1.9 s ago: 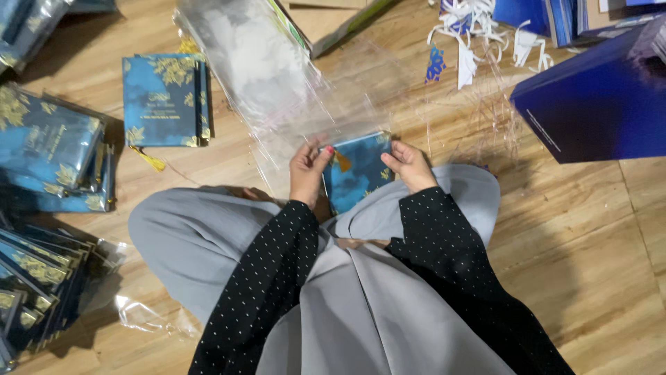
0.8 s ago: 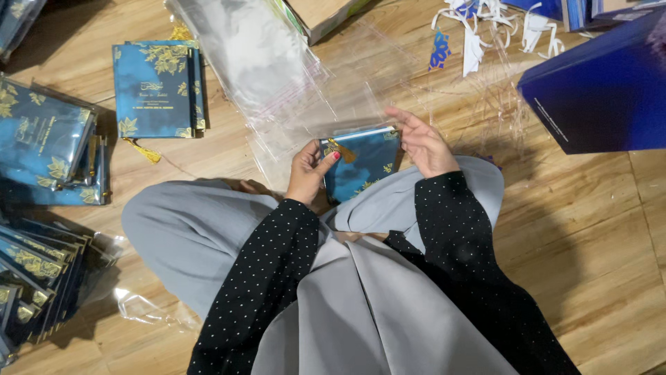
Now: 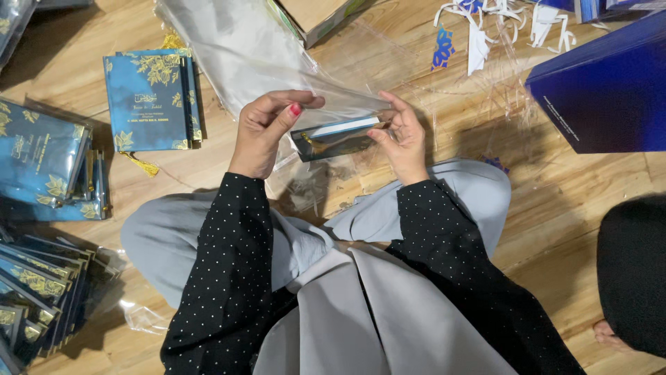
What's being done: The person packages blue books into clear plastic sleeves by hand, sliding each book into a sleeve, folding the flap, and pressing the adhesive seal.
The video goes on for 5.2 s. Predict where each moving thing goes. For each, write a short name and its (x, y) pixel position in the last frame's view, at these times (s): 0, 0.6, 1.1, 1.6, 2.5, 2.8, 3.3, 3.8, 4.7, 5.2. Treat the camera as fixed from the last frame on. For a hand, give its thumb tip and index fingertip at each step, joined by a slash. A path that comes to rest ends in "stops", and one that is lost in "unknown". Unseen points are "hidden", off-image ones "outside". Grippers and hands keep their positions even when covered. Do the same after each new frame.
blue book with gold flowers: (335, 140) (336, 145) (337, 155) (362, 160) (344, 195) (346, 200) (341, 194) (340, 209) (350, 220) (354, 221)
clear plastic sleeve: (333, 125) (336, 139) (339, 153) (353, 165) (344, 201) (346, 205) (341, 199) (340, 214) (350, 226) (353, 228)
left hand: (301, 105)/(310, 91) (319, 143)/(313, 130) (304, 142)/(300, 147) (293, 164)/(279, 144) (313, 195)/(313, 189) (317, 196)/(315, 193) (315, 184)/(314, 183) (334, 228)/(316, 190) (335, 230)/(325, 228) (340, 234)/(328, 231)
right hand: (366, 129)/(386, 91) (355, 139)/(363, 117) (397, 140)/(370, 124) (384, 164)/(389, 157) (372, 189)/(369, 181) (373, 185)/(372, 181) (374, 206)/(386, 183) (359, 211)/(365, 207) (363, 229)/(369, 221) (370, 228)/(375, 222)

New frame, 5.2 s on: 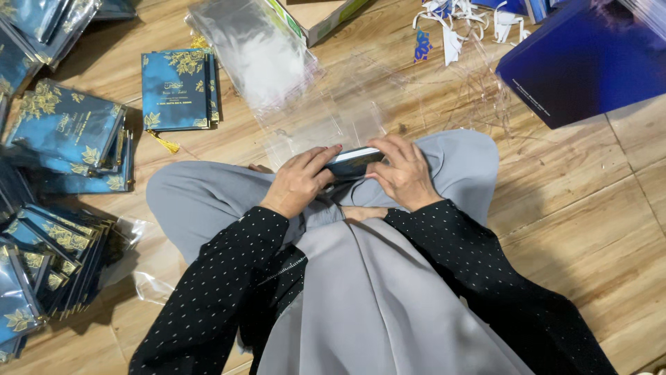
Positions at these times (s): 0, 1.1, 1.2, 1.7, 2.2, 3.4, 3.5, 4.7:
blue book with gold flowers: (351, 165) (337, 151) (338, 151) (329, 179) (338, 184) (325, 169) (324, 168) (340, 111)
clear plastic sleeve: (351, 171) (337, 156) (338, 156) (329, 174) (338, 184) (325, 166) (324, 165) (340, 115)
left hand: (339, 173)/(328, 173) (316, 161)/(311, 159) (319, 165)/(314, 161) (316, 178)/(317, 173) (320, 201)/(317, 197) (318, 164)/(315, 163) (318, 163)/(315, 161) (336, 123)/(328, 119)
right hand: (365, 171)/(370, 170) (367, 134)/(353, 128) (368, 144)/(355, 128) (340, 177)/(341, 160) (347, 204)/(352, 199) (337, 167)/(333, 158) (336, 166)/(332, 156) (356, 144)/(352, 138)

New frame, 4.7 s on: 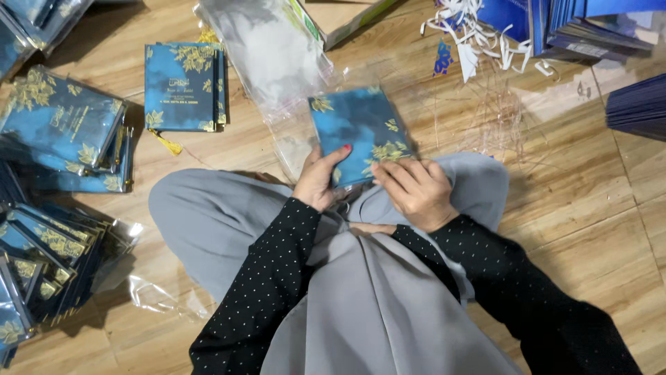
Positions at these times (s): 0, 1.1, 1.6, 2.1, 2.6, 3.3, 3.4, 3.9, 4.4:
blue book with gold flowers: (360, 134) (361, 151) (350, 133) (358, 134) (352, 131) (345, 103) (346, 107) (345, 111) (316, 83)
clear plastic sleeve: (360, 139) (361, 156) (347, 147) (355, 146) (354, 131) (346, 122) (346, 125) (345, 131) (322, 104)
left hand: (354, 144)/(344, 136) (326, 162)/(333, 130) (320, 134)/(315, 115) (324, 137)/(319, 132) (321, 90)/(317, 88) (312, 131)/(314, 150) (316, 138)/(313, 152) (321, 144)/(315, 143) (304, 129)/(300, 124)
right hand: (377, 176)/(373, 168) (400, 169)/(391, 132) (379, 132)/(383, 117) (389, 133)/(394, 128) (404, 81)/(408, 82) (387, 168)/(391, 164) (389, 168)/(391, 159) (369, 130)/(376, 128) (355, 103)/(360, 94)

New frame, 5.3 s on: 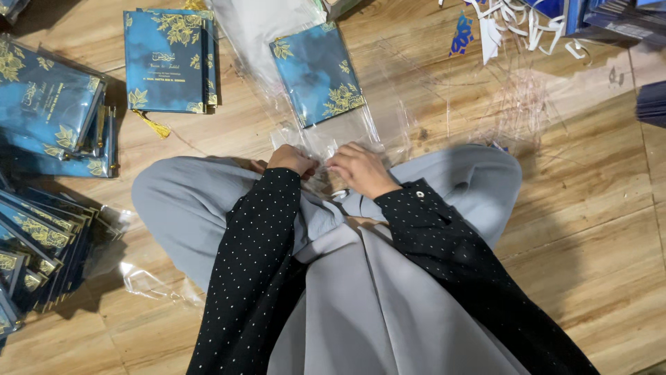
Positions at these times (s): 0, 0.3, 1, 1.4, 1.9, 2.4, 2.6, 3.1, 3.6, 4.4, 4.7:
blue book with gold flowers: (317, 75) (317, 74) (316, 75) (315, 74) (322, 82) (343, 78) (334, 119) (362, 155) (363, 158) (346, 162) (344, 160)
clear plastic sleeve: (325, 94) (325, 93) (323, 92) (323, 93) (330, 102) (342, 85) (337, 113) (363, 143) (363, 146) (344, 151) (342, 149)
left hand: (315, 165)/(315, 172) (317, 162)/(317, 157) (322, 164)/(321, 161) (313, 154)/(312, 160) (312, 135)/(313, 142) (317, 74)/(317, 82) (256, 36)/(287, 70) (331, 133)/(326, 119) (326, 130)/(322, 121) (294, 132)/(302, 135) (284, 129)/(296, 133)
right hand: (331, 167)/(331, 167) (321, 166)/(323, 166) (321, 173)/(326, 167) (579, 128)/(585, 121) (389, 122)/(383, 81) (344, 81)/(352, 54) (369, 112)/(379, 87) (411, 119)/(406, 107) (408, 110)/(410, 116) (383, 127)/(385, 123) (381, 127)/(385, 121)

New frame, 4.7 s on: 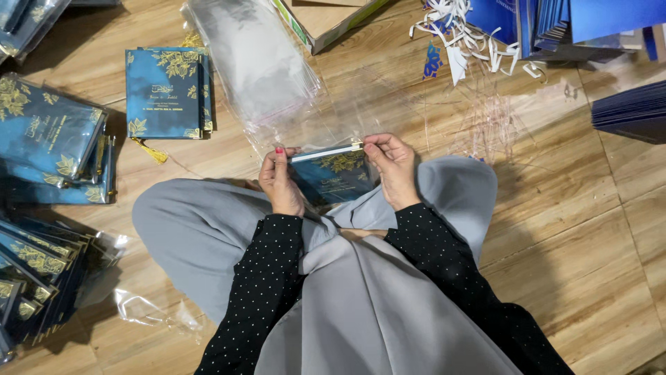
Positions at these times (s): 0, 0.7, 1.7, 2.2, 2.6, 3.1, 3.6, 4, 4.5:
blue book with gold flowers: (333, 175) (330, 179) (363, 168) (364, 165) (362, 165) (361, 168) (359, 166) (361, 170) (346, 160)
clear plastic sleeve: (331, 165) (328, 170) (363, 168) (364, 165) (363, 157) (361, 168) (359, 168) (361, 172) (346, 160)
left hand: (277, 149)/(288, 152) (277, 152)/(285, 153) (347, 168)/(338, 154) (337, 149)/(335, 149) (329, 132)/(326, 145) (322, 148)/(323, 157) (322, 155)/(306, 136) (332, 182)/(334, 168) (320, 160)/(319, 162)
right hand: (366, 143)/(369, 138) (364, 145)/(363, 143) (406, 154)/(409, 150) (393, 146)/(400, 148) (403, 131)/(402, 140) (401, 138)/(403, 144) (401, 154)/(404, 156) (398, 156)/(401, 158) (384, 142)/(383, 132)

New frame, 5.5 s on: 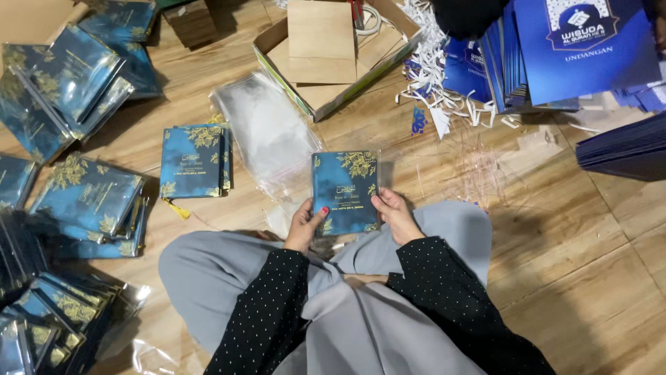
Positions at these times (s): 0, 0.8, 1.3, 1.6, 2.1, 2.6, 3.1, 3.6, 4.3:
blue book with gold flowers: (346, 193) outside outside (6, 365) stops
clear plastic sleeve: (346, 193) outside outside (6, 365) stops
blue book with gold flowers: (191, 161) (191, 161) (191, 161) (191, 161) (191, 155) (196, 159) (277, 158) (347, 169) (356, 167)
left hand: (327, 207)/(325, 199) outside outside outside (208, 169)/(168, 153) (200, 170)/(165, 179) (267, 167)/(266, 170) (327, 216)/(326, 210) (313, 195)/(313, 190)
right hand: (373, 199)/(371, 193) (373, 195)/(366, 194) (367, 160)/(363, 160) (395, 19)/(368, 36) (330, 206)/(327, 180) (342, 214)/(337, 190) (357, 181)/(343, 180) (366, 176)/(365, 167) (377, 174)/(376, 164)

